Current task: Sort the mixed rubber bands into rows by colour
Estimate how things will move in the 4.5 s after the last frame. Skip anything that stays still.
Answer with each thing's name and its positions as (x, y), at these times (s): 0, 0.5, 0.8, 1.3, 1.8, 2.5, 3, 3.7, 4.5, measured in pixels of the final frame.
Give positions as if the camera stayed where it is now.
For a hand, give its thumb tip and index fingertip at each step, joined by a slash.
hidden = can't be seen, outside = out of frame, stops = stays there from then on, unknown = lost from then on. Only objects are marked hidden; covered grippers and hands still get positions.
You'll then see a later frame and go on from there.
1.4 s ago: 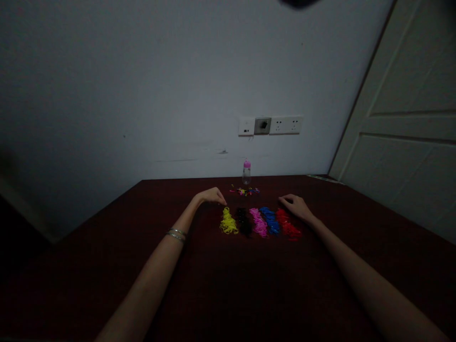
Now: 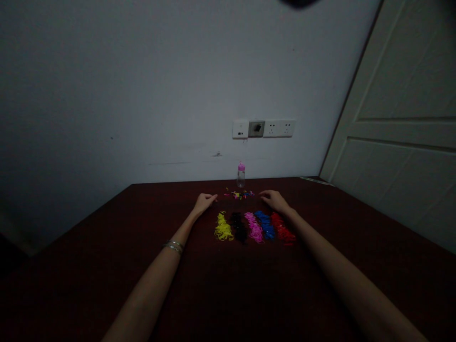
blue rubber band: (252, 194) (252, 194) (253, 194) (257, 194) (263, 208) hidden hidden hidden hidden
pink rubber band: (227, 194) (227, 194) (227, 194) (227, 194) (227, 194) (227, 194) (226, 194) (226, 193) (247, 210)
left hand: (218, 194)/(216, 202) (217, 194)/(216, 202) (216, 194)/(216, 202) (216, 194)/(217, 201) (216, 195)/(217, 202) (215, 195)/(216, 199) (224, 196)/(224, 193) (224, 195)/(224, 195) (243, 209)/(246, 211)
right hand: (262, 198)/(258, 196) (257, 197)/(253, 196) (256, 196)/(254, 196) (260, 194)/(258, 195) (266, 207)/(266, 210) (275, 202)/(272, 200) stops

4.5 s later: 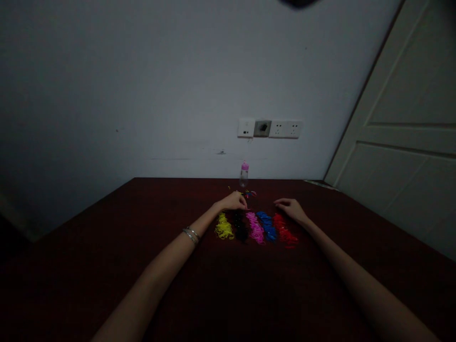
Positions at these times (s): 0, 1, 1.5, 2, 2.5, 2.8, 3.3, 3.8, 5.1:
pink rubber band: hidden (254, 193) (254, 193) (254, 193) (256, 192) (254, 197) (251, 211) hidden hidden
left hand: (245, 209)/(247, 211) (214, 183)/(215, 188) (214, 186)/(215, 190) (214, 186)/(215, 191) (214, 186)/(215, 191) (214, 186)/(215, 191) (214, 187)/(216, 191) (227, 191)/(228, 193) (235, 197)/(235, 197)
right hand: (277, 205)/(274, 204) (279, 204)/(274, 203) (261, 193)/(259, 192) (255, 193)/(256, 194) (257, 192)/(258, 194) (256, 197)/(256, 198) (259, 206)/(256, 206) (275, 206)/(274, 200) (275, 205)/(274, 201)

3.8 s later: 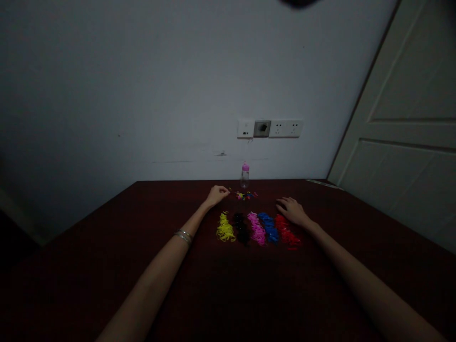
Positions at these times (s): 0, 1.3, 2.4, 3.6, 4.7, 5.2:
pink rubber band: (238, 194) (238, 195) (233, 196) (235, 194) (238, 196) (253, 215)
left hand: (229, 193)/(229, 194) (237, 198)/(237, 199) (231, 196)/(231, 197) (234, 195)/(235, 197) (237, 198)/(237, 199) (249, 214)/(252, 216)

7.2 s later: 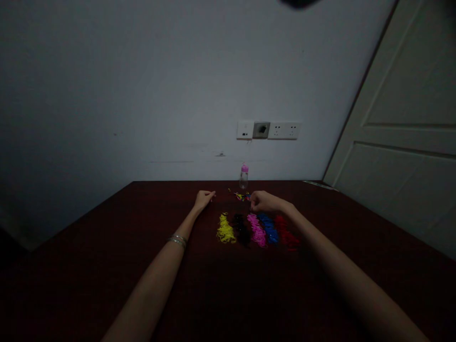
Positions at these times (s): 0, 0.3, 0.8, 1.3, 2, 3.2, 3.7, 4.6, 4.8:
pink rubber band: hidden hidden hidden (238, 195) (239, 195) (248, 210) (250, 214) hidden hidden
left hand: (215, 191)/(215, 197) (215, 192)/(215, 198) (214, 191)/(215, 196) (231, 197)/(233, 196) (237, 198)/(237, 198) (245, 210)/(247, 208) (211, 196)/(214, 193) stops
right hand: (256, 209)/(254, 211) (262, 211)/(259, 213) (278, 204)/(276, 200) (280, 205)/(278, 201) (280, 205)/(279, 202) (280, 205)/(279, 202) (279, 204)/(278, 201) (257, 195)/(257, 197) (257, 196)/(257, 197)

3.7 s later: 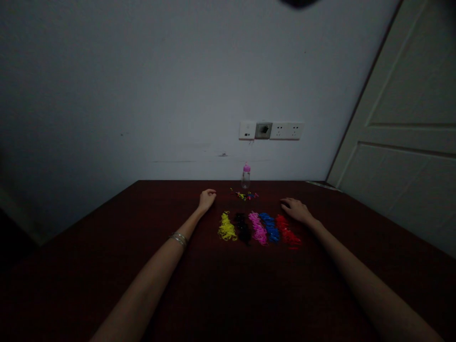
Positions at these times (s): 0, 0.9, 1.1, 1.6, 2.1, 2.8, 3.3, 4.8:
pink rubber band: (257, 196) (257, 195) (257, 195) (258, 199) (258, 213) hidden hidden hidden
left hand: (214, 195)/(216, 193) (213, 197)/(215, 193) (213, 197)/(216, 194) (213, 196)/(216, 194) (213, 195)/(216, 194) (214, 196)/(217, 194) (219, 200)/(221, 197) (230, 195)/(230, 195)
right hand: (281, 204)/(280, 201) (259, 195)/(259, 197) (259, 196)/(259, 197) (263, 200)/(262, 204) (261, 212)/(260, 213) (286, 209)/(285, 204) stops

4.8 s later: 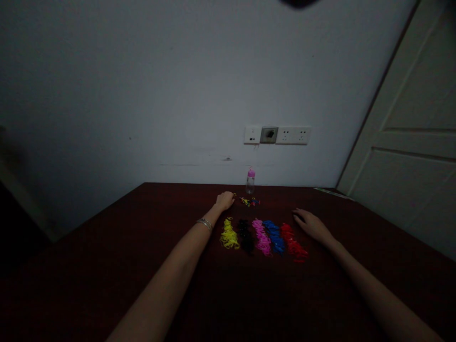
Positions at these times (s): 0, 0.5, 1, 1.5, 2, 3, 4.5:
red rubber band: (235, 199) (236, 200) (276, 216) (280, 222) (280, 222) (282, 224) hidden
left hand: (234, 200)/(234, 199) (235, 199)/(236, 200) (271, 216)/(274, 217) (271, 209)/(273, 211) (230, 194)/(230, 200) stops
right hand: (294, 217)/(291, 213) (294, 216)/(291, 213) (294, 216)/(291, 212) (294, 217)/(290, 211) (281, 214)/(277, 220) (282, 222)/(281, 228) (261, 203)/(264, 204)

